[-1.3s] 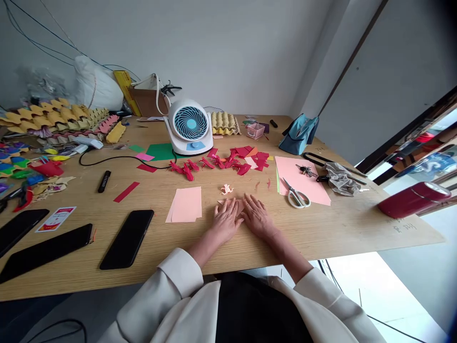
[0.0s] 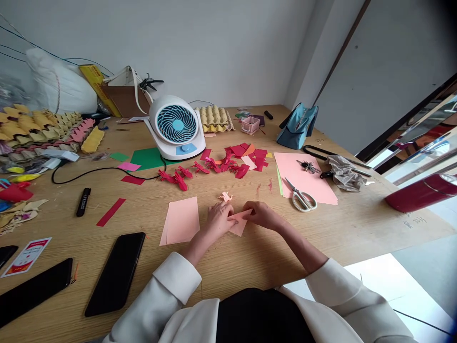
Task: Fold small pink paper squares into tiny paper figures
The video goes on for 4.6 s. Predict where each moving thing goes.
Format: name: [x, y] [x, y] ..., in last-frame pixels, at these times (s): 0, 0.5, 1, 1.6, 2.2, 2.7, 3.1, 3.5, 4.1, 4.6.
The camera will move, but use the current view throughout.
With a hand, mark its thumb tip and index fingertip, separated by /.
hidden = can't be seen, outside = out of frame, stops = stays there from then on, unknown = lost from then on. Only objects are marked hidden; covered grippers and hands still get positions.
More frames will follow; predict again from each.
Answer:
small folded pink paper square: [239, 221] [232, 214] [231, 217] [231, 218] [229, 217] [229, 221] [228, 221] [228, 222] stops
left hand: [236, 220]/[232, 217] [228, 212]/[228, 211] [225, 212]/[228, 214] [227, 212]/[230, 212] [223, 212]/[227, 213] [223, 215]/[225, 215] [221, 223]/[226, 220] stops
right hand: [246, 216]/[244, 214] [232, 211]/[234, 213] [234, 212]/[236, 215] [230, 210]/[235, 214] [232, 210]/[236, 213] [237, 214]/[240, 217] [237, 215]/[239, 217] [234, 214]/[233, 217] [233, 225]/[227, 226] [234, 229]/[226, 227]

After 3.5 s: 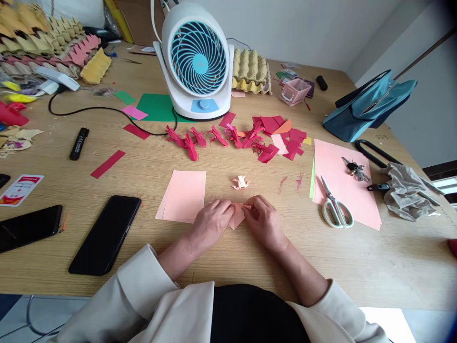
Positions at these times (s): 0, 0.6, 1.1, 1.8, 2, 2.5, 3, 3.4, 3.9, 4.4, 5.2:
right hand: [246, 207]/[244, 210] [242, 220]/[235, 218] [242, 224]/[234, 218] [245, 225]/[235, 219] unknown

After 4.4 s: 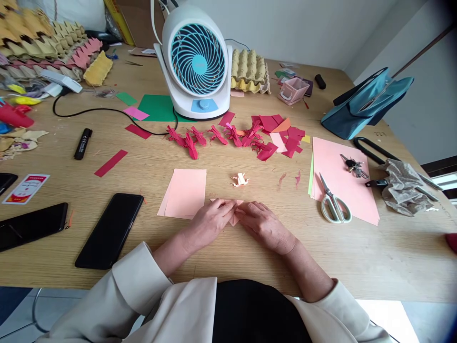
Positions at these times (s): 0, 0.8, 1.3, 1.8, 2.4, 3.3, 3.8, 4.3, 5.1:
small folded pink paper square: [234, 213] [235, 212] [236, 213] [236, 213] [237, 213] [234, 209] [235, 212] [235, 212] [221, 205]
left hand: [225, 217]/[238, 207] [226, 216]/[239, 206] [225, 216]/[241, 205] [224, 216]/[242, 205] [222, 217]/[242, 208] [225, 221]/[245, 213] [227, 223]/[244, 209] [236, 212]/[236, 204] [229, 195]/[220, 199]
right hand: [242, 220]/[234, 216] [249, 219]/[242, 217] [252, 217]/[244, 215] [255, 214]/[247, 212] [255, 214]/[248, 212] [256, 213]/[249, 211] [256, 210]/[249, 211] [257, 208]/[251, 210] [226, 205]/[238, 207]

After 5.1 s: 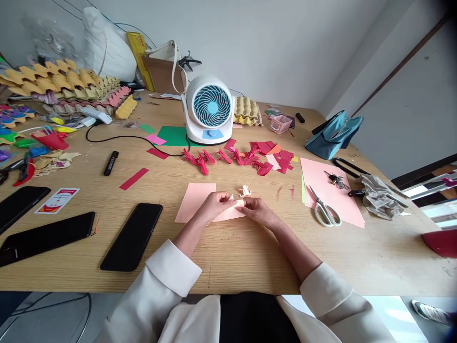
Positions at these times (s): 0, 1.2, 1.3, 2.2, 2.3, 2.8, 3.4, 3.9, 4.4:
small folded pink paper square: [231, 210] [234, 212] [235, 213] [239, 215] [240, 217] [244, 209] stops
left hand: [238, 200]/[230, 205] [240, 203]/[227, 208] [242, 204]/[227, 209] [242, 205]/[236, 210] [244, 207]/[237, 213] [241, 197]/[236, 202] [239, 202]/[233, 188] [240, 205]/[237, 207] [244, 207]/[243, 195]
right hand: [236, 209]/[246, 212] [248, 220]/[250, 220] [247, 219]/[249, 219] [243, 209]/[247, 214] [242, 210]/[245, 213] [247, 201]/[251, 204] [245, 203]/[247, 207] [243, 205]/[245, 209] [247, 202]/[249, 206]

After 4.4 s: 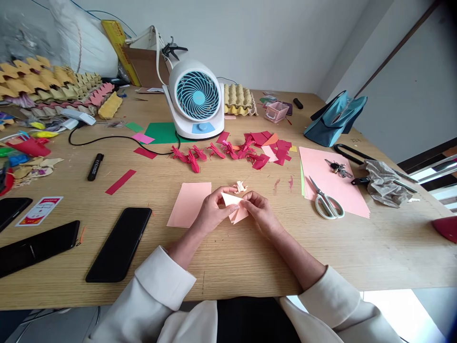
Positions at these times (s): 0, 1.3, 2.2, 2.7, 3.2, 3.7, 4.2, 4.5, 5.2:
left hand: [238, 205]/[237, 192] [235, 203]/[235, 204] [232, 202]/[233, 201] [231, 202]/[232, 203] [228, 199]/[234, 200] [225, 191]/[228, 198] [237, 202]/[233, 203] [235, 203]/[232, 208] [236, 208]/[242, 212]

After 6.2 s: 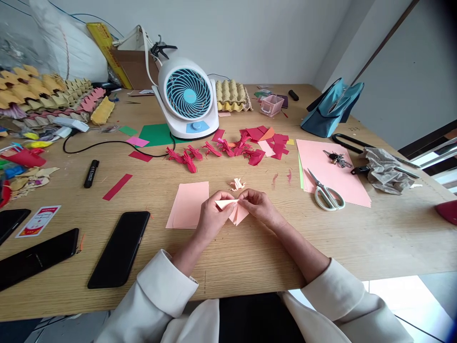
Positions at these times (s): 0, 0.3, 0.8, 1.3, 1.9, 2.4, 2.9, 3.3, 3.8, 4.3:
small folded pink paper square: [236, 210] [239, 214] [237, 217] [238, 219] [236, 216] [237, 217] stops
left hand: [235, 203]/[233, 202] [232, 206]/[232, 204] [227, 206]/[231, 207] [231, 208]/[232, 209] [230, 210]/[230, 201] [230, 210]/[232, 207] [231, 212]/[233, 212] [231, 215]/[235, 214] [230, 219]/[239, 214] [228, 223]/[239, 215]
right hand: [237, 200]/[240, 203] [243, 205]/[239, 205] [245, 216]/[237, 215] stops

